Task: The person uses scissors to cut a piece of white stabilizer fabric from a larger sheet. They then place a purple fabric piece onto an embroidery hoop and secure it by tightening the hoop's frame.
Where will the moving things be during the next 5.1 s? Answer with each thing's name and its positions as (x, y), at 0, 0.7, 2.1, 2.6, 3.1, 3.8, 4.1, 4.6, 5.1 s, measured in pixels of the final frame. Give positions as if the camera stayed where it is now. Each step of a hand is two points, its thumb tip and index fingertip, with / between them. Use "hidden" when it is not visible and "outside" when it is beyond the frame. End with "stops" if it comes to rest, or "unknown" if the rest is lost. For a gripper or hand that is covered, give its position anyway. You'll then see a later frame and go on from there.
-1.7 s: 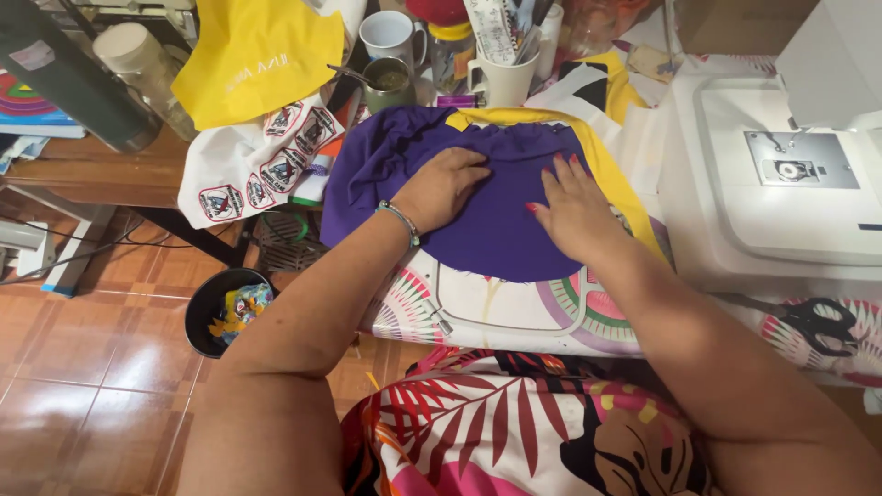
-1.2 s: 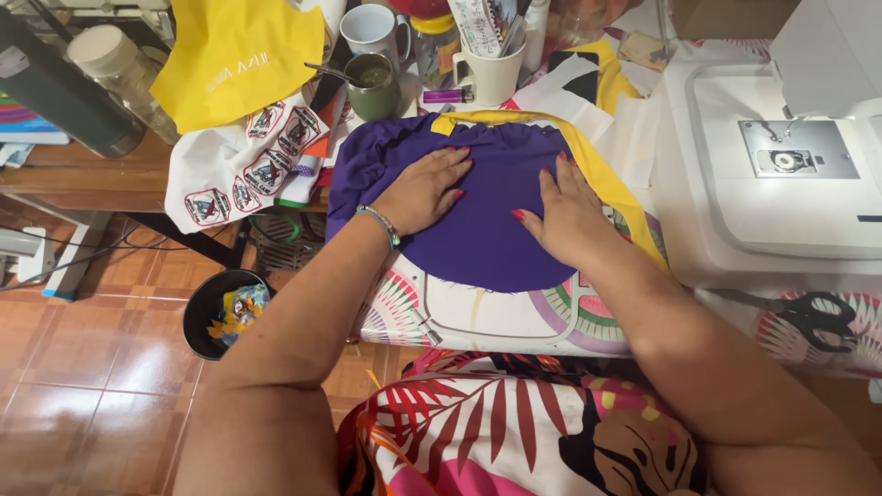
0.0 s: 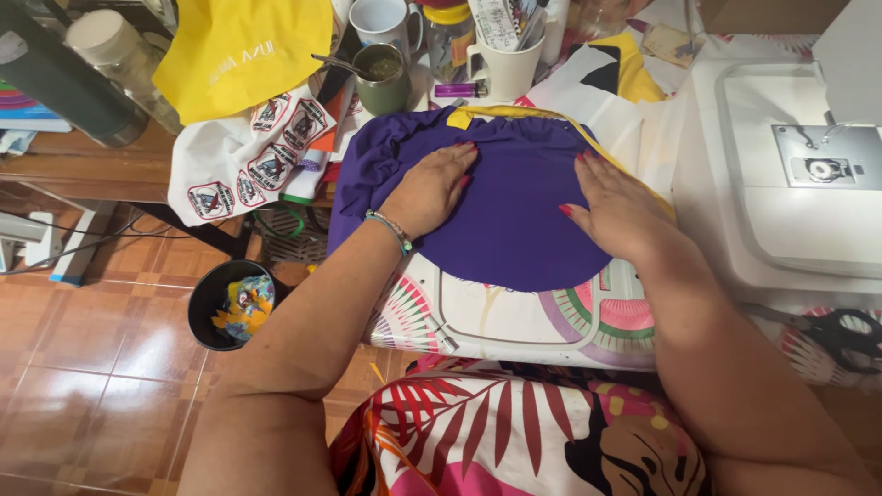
purple fabric piece: (493, 201) (481, 198) (496, 200) (496, 200) (494, 202) (476, 232) (476, 232) (491, 206) (492, 193)
white stabilizer piece: (590, 96) (590, 96) (590, 96) (590, 96) (593, 89) (577, 393) outside (516, 339) (509, 345)
long yellow fabric strip: (613, 161) (609, 154) (600, 143) (665, 222) stops
left hand: (466, 178)/(477, 152) (414, 147)/(431, 113) (379, 152)/(391, 112) (452, 172)/(465, 143) (469, 195)/(484, 173) (541, 436)/(543, 424) outside (461, 270)/(451, 255) (513, 295)/(524, 270)
right hand: (567, 204)/(579, 162) (567, 206)/(577, 164) (641, 187)/(611, 163) (647, 114)/(635, 105) (614, 88)/(611, 71) (600, 420)/(584, 379) outside/(569, 387) (592, 347)/(583, 332) (576, 354)/(572, 328)

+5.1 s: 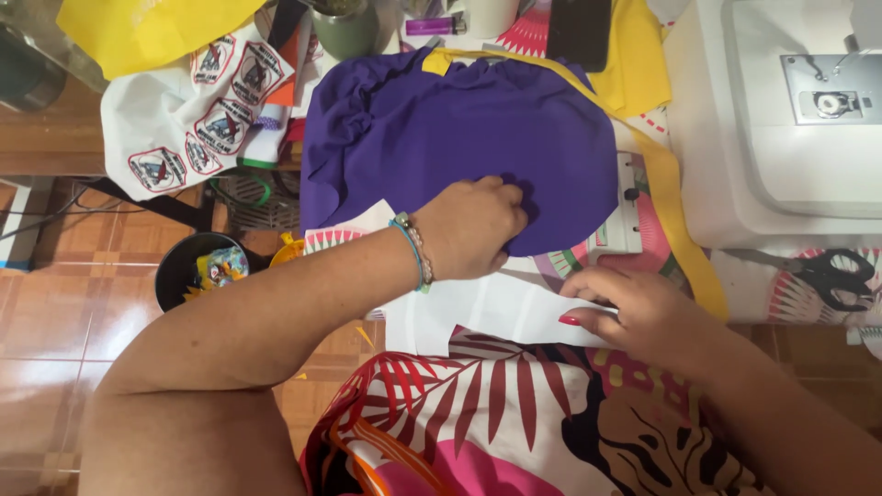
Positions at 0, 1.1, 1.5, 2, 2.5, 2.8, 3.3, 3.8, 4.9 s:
purple fabric piece: (475, 145) (501, 128) (492, 114) (486, 101) (489, 99) (499, 96) (501, 90) (454, 86) (454, 86)
white stabilizer piece: (499, 309) (507, 257) (576, 230) (567, 233) (529, 256) (528, 258) (528, 261) (524, 256) (527, 171)
left hand: (501, 256)/(512, 228) (489, 96)/(494, 101) (478, 63)/(480, 66) (462, 44)/(460, 48) (455, 44)/(473, 31) (485, 29)/(496, 16) (495, 23)/(509, 14) (560, 121)/(548, 94) (495, 244)/(483, 190)
right hand: (570, 314)/(564, 287) (556, 227)/(540, 211) (587, 189)/(551, 172) (552, 187)/(536, 150) (560, 229)/(561, 223) (552, 246)/(553, 245) (559, 248)/(555, 252) (554, 251)/(546, 249) (580, 136)/(587, 118)

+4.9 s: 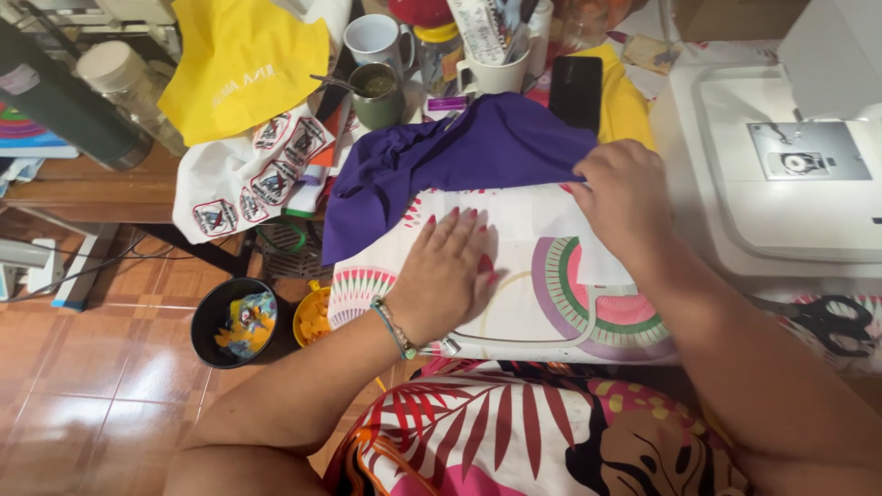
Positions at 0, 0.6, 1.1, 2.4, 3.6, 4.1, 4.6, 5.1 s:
purple fabric piece: (466, 149) (466, 149) (466, 149) (509, 192) (490, 202) (495, 208) stops
left hand: (497, 273)/(487, 228) (485, 243)/(448, 203) (487, 224)/(448, 187) (495, 273)/(496, 243) (469, 247)/(460, 195) (468, 245)/(460, 197) (481, 196)/(488, 175) (493, 196)/(496, 163)
right hand: (572, 185)/(577, 171) (570, 242)/(574, 206) (567, 237)/(574, 201) (559, 245)/(569, 196) (622, 221)/(622, 207) (564, 246)/(575, 200) (547, 203)/(549, 171) (515, 209)/(542, 166)

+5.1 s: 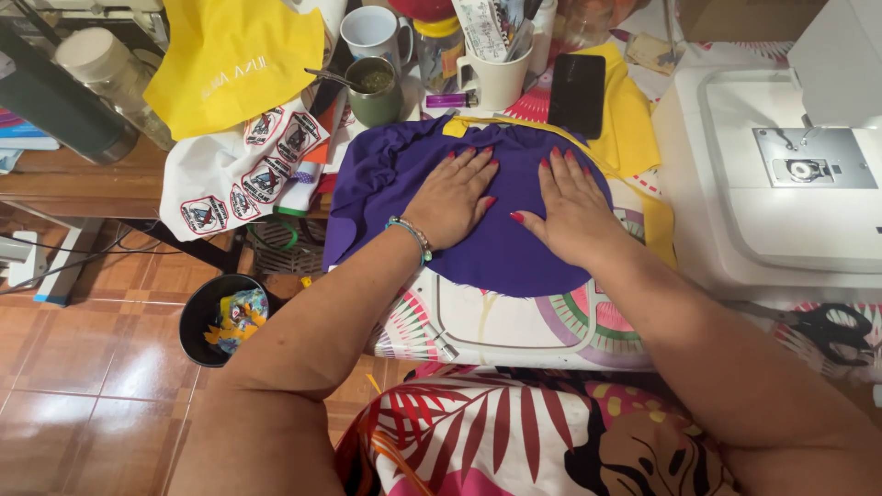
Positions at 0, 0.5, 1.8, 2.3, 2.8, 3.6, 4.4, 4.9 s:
inner embroidery hoop frame: hidden hidden (773, 318) (511, 245) (502, 246) (511, 249) stops
left hand: (494, 197)/(497, 162) (499, 201)/(498, 164) (497, 207)/(497, 166) (500, 203)/(499, 164) (497, 204)/(497, 166) (489, 189)/(495, 159) (452, 170)/(460, 161) (456, 171)/(455, 161)
right hand: (517, 210)/(544, 166) (544, 243)/(555, 190) (769, 463)/(757, 423) (542, 346)/(522, 319) (559, 252)/(548, 221) (578, 223)/(569, 193) stops

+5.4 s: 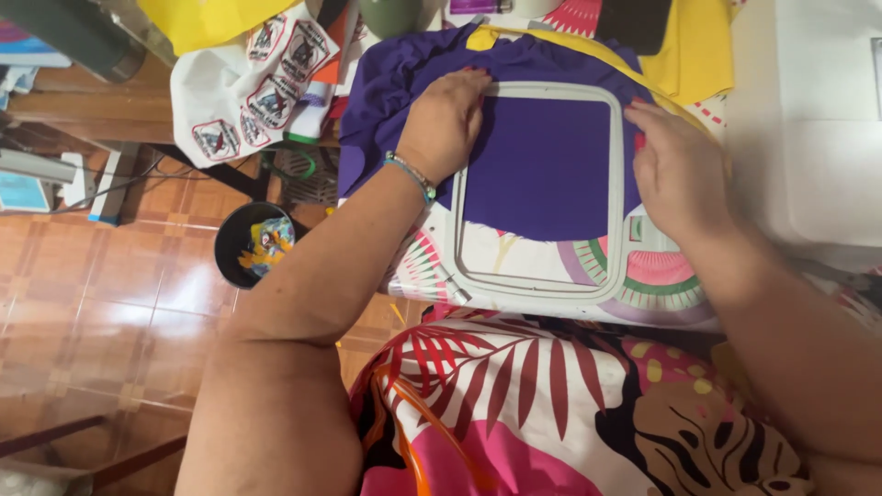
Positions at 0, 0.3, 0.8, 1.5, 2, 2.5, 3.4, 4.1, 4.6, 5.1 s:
long yellow fabric strip: (675, 110) (680, 112) (685, 119) (640, 106) (707, 138) stops
left hand: (475, 100)/(493, 80) (480, 105)/(483, 84) (469, 222)/(471, 185) (427, 223)/(435, 196) (451, 185)/(442, 171) (469, 121)/(462, 109) (441, 212)/(455, 189) (448, 212)/(456, 198) (441, 185)/(459, 172) (481, 101)/(483, 78)
right hand: (650, 149)/(627, 110) (717, 116)/(706, 82) (738, 125)/(722, 98) (656, 167)/(640, 146) (619, 172)/(609, 147) (615, 171)/(610, 140) (627, 170)/(615, 137) (618, 166)/(617, 135) (617, 169)/(616, 137) (610, 166)/(616, 135)

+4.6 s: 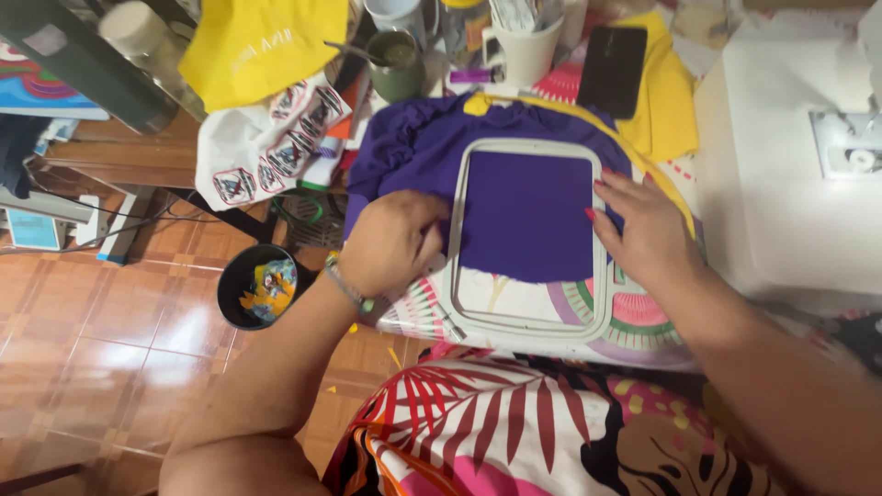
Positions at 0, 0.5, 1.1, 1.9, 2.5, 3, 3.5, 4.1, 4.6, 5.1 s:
left hand: (436, 224)/(452, 213) (473, 153)/(475, 134) (467, 155)/(476, 137) (524, 289)/(543, 225) (483, 182)/(484, 146) (446, 332)/(449, 305) (475, 335)/(469, 317) (464, 345)/(465, 340) (465, 335)/(447, 337) (464, 342)/(461, 340)
right hand: (594, 213)/(592, 185) (588, 210)/(592, 184) (589, 210)/(591, 183) (589, 213)/(588, 188) (611, 201)/(596, 176) (562, 362)/(551, 348) (543, 350)/(525, 327) (550, 342)/(545, 328) (538, 342)/(542, 333) (543, 340)/(543, 327)

